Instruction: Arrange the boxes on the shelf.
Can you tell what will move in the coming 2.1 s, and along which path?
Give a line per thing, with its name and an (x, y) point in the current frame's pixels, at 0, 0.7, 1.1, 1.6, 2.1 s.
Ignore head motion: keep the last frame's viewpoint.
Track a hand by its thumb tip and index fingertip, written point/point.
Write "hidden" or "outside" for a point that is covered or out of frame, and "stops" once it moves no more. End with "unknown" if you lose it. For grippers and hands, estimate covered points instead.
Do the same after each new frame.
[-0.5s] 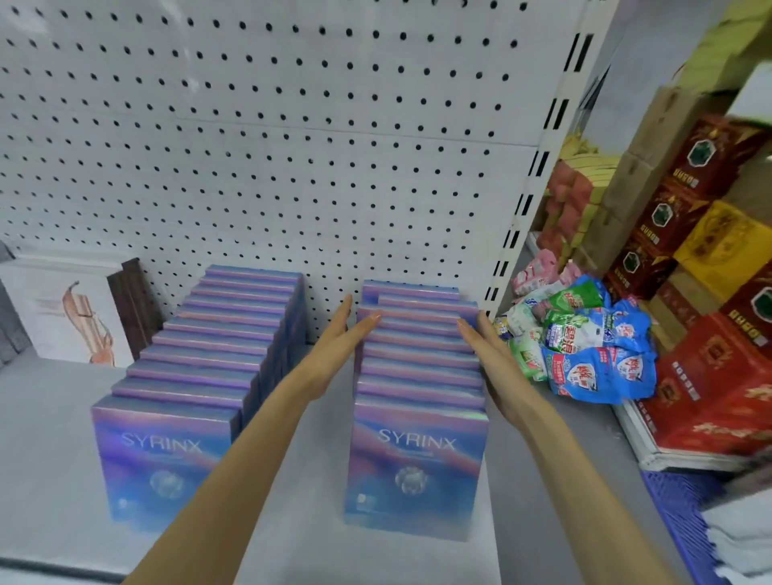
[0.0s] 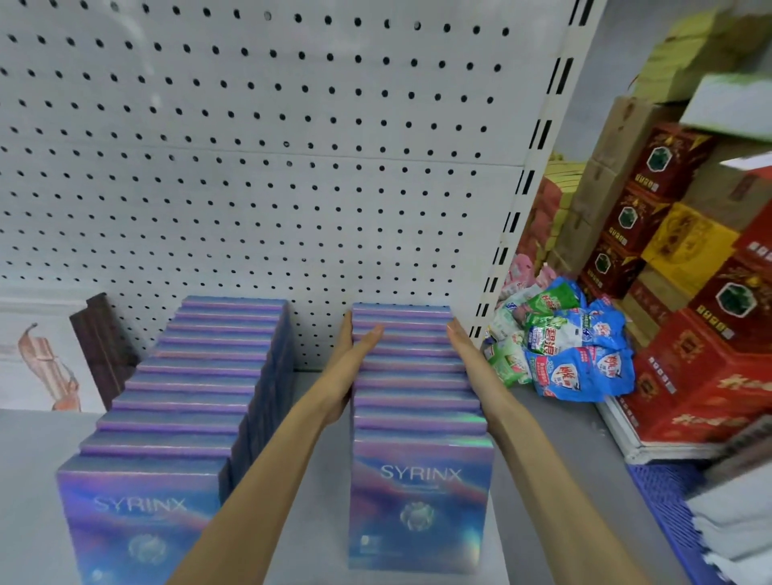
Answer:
left hand: (384, 325)/(353, 307) (394, 353)/(365, 312) (395, 440)/(367, 388) (384, 439)/(361, 391) (388, 437)/(361, 391)
right hand: (447, 322)/(449, 314) (430, 346)/(447, 308) (446, 441)/(450, 404) (440, 434)/(450, 398) (440, 432)/(454, 396)

